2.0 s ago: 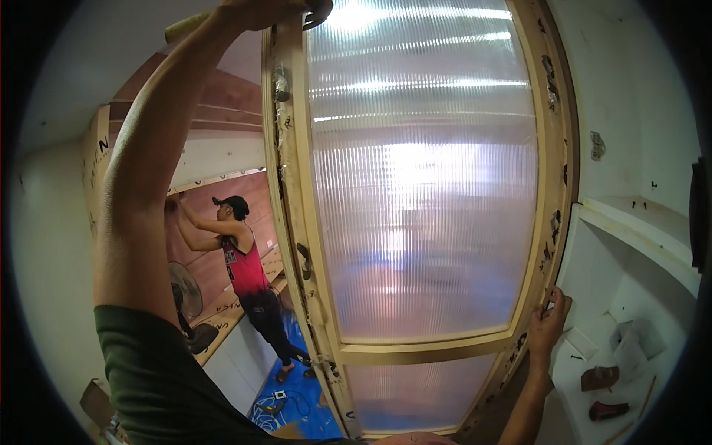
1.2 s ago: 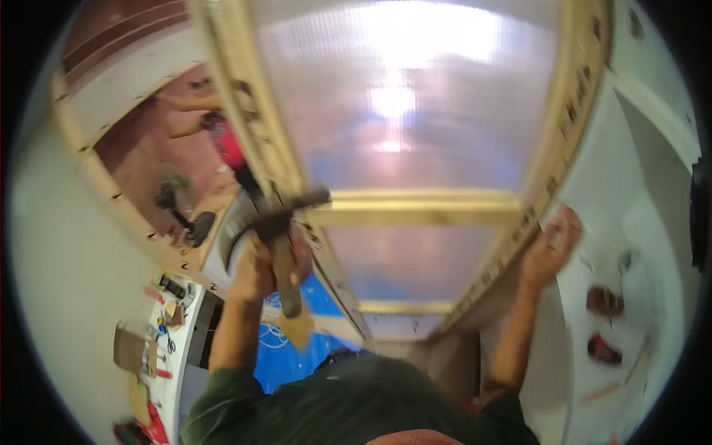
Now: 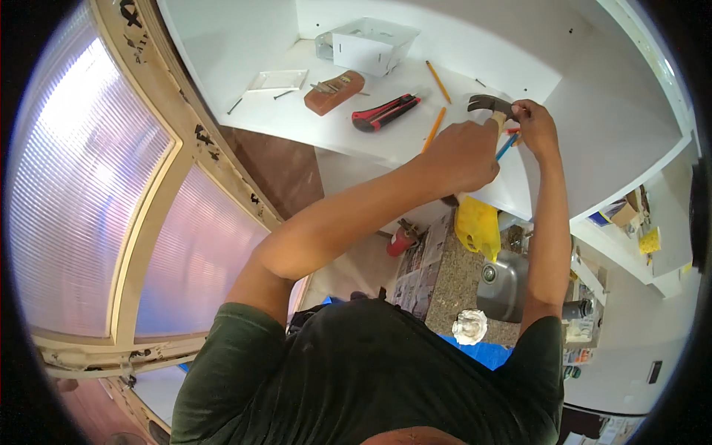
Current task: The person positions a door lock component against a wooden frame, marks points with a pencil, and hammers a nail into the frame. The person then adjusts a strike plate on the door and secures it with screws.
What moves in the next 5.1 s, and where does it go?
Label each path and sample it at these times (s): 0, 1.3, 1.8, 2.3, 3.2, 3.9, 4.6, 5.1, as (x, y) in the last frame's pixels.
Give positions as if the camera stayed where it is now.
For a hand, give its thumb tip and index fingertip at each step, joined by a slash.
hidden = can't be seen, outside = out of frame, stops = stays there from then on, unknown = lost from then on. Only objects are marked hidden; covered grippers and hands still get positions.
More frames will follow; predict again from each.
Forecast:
claw hammer with wooden handle: (496, 118) (490, 146) (490, 146) (490, 146) (490, 146) hidden hidden hidden
small wooden hand plane: (334, 92) (346, 84) (192, 178) (175, 359) (104, 381) hidden hidden hidden
left hand: (489, 162)/(483, 134) (349, 108)/(328, 88) (214, 196)/(183, 172) (191, 369)/(163, 364) (115, 388)/(94, 397) unknown
right hand: (512, 104)/(511, 107) (316, 273)/(310, 269) (286, 268)/(278, 265) unknown

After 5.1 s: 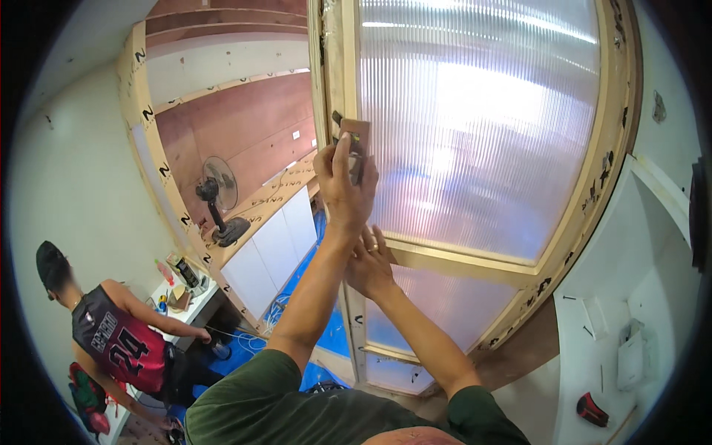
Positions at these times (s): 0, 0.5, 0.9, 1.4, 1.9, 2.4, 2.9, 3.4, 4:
small wooden hand plane: (353, 149) (353, 118) (347, 54) outside outside outside (284, 54) (259, 149) (300, 215)
left hand: (367, 161)/(344, 135) (365, 129)/(344, 102) (362, 66)/(343, 41) outside outside outside unknown
right hand: (343, 260)/(338, 238) (347, 251)/(347, 229) (348, 252)/(350, 230) (351, 252)/(351, 230) (350, 253)/(349, 232) (351, 253)/(352, 233) (351, 251)/(353, 227) (370, 190)/(371, 168) outside

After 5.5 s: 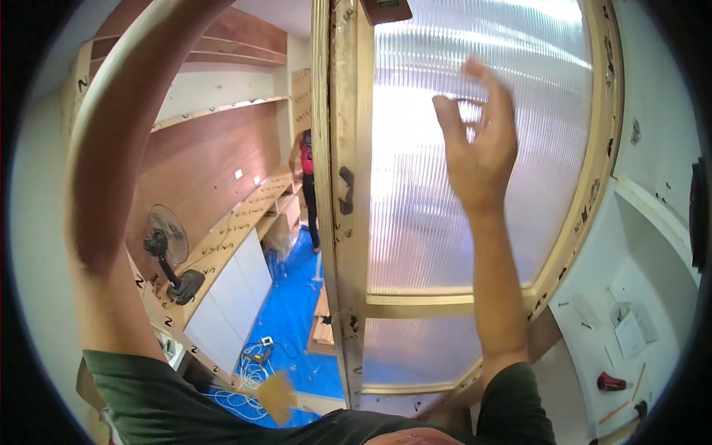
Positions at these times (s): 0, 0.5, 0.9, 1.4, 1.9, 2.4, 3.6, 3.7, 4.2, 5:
small wooden hand plane: (386, 7) outside (374, 14) (376, 48) (378, 86) (368, 136) (361, 227) (362, 231) (357, 260) (362, 281)
left hand: outside outside outside outside (353, 33)/(394, 44) (359, 96)/(387, 99) (348, 234)/(373, 223) (352, 239)/(376, 227) (356, 289)/(371, 272) (368, 302)/(361, 296)
right hand: (421, 102)/(449, 74) (384, 15)/outside (384, 6)/outside (384, 25)/(385, 19) (379, 79)/(384, 70) (379, 137)/(384, 127) (372, 248)/(377, 238) (372, 254)/(375, 244) (371, 290)/(373, 284) (395, 243)/(394, 232)

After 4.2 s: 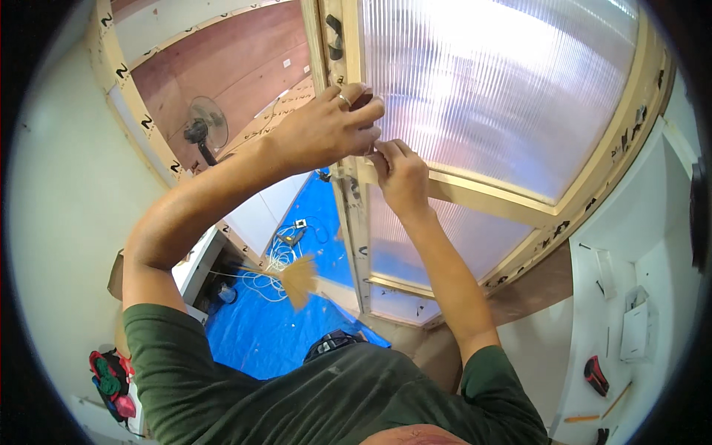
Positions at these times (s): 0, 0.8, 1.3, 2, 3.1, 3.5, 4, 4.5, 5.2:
small wooden hand plane: (362, 117) (364, 138) (345, 133) (314, 126) (337, 196) (343, 213) (353, 194) (349, 129) (356, 135)
left hand: (353, 144)/(372, 129) (366, 162)/(361, 155) (362, 164)/(362, 160) (294, 137)/(312, 100) (304, 322)/(303, 327) (340, 228)/(334, 199) (344, 206)/(354, 182) (321, 126)/(362, 121) (328, 124)/(371, 124)
right hand: (376, 154)/(379, 148) (399, 100)/(400, 90) (369, 47)/(380, 47) (401, 166)/(402, 151) (375, 269)/(371, 265) (452, 237)/(449, 230) (460, 273)/(465, 256) (400, 190)/(402, 171) (393, 181)/(401, 161)

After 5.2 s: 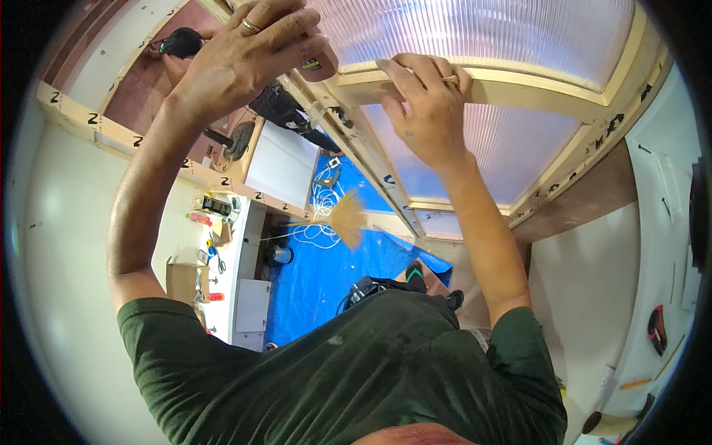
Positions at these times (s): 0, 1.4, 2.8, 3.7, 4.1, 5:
small wooden hand plane: (309, 58) (328, 88) (322, 67) (314, 129) (327, 77) (353, 92)
left hand: (272, 60)/(319, 37) (302, 97)/(330, 70) (312, 71)/(327, 47) (299, 143)/(304, 110) (300, 90)/(335, 56) (343, 113)/(339, 80)
right hand: (381, 94)/(382, 67) (347, 110)/(352, 79) (320, 93)/(348, 68) (372, 123)/(364, 102) (337, 109)/(352, 71) (596, 103)/(617, 100)

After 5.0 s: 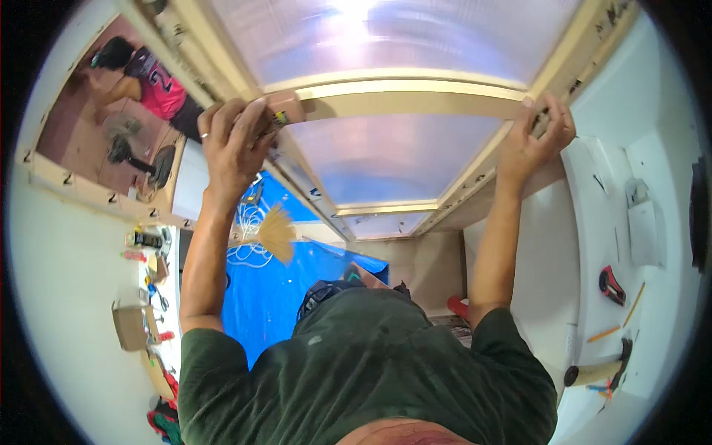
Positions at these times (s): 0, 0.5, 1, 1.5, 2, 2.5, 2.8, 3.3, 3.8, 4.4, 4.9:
small wooden hand plane: (275, 112) (305, 108) (363, 98) (492, 104) (472, 175) (293, 109) (344, 97) (492, 101) (444, 183) (321, 104) (420, 95)
left hand: (265, 135)/(261, 102) (294, 126)/(295, 93) (349, 118)/(363, 84) (473, 112)/(490, 92) (441, 174)/(466, 154) (287, 127)/(287, 92) (330, 117)/(340, 80) (477, 113)/(492, 92) (418, 178)/(444, 166) (309, 123)/(315, 85) (400, 111)/(418, 77)
right hand: (519, 99)/(541, 94) (557, 86)/(578, 82) (556, 86)/(572, 82) (549, 83)/(565, 81) (558, 89)/(573, 83) stops

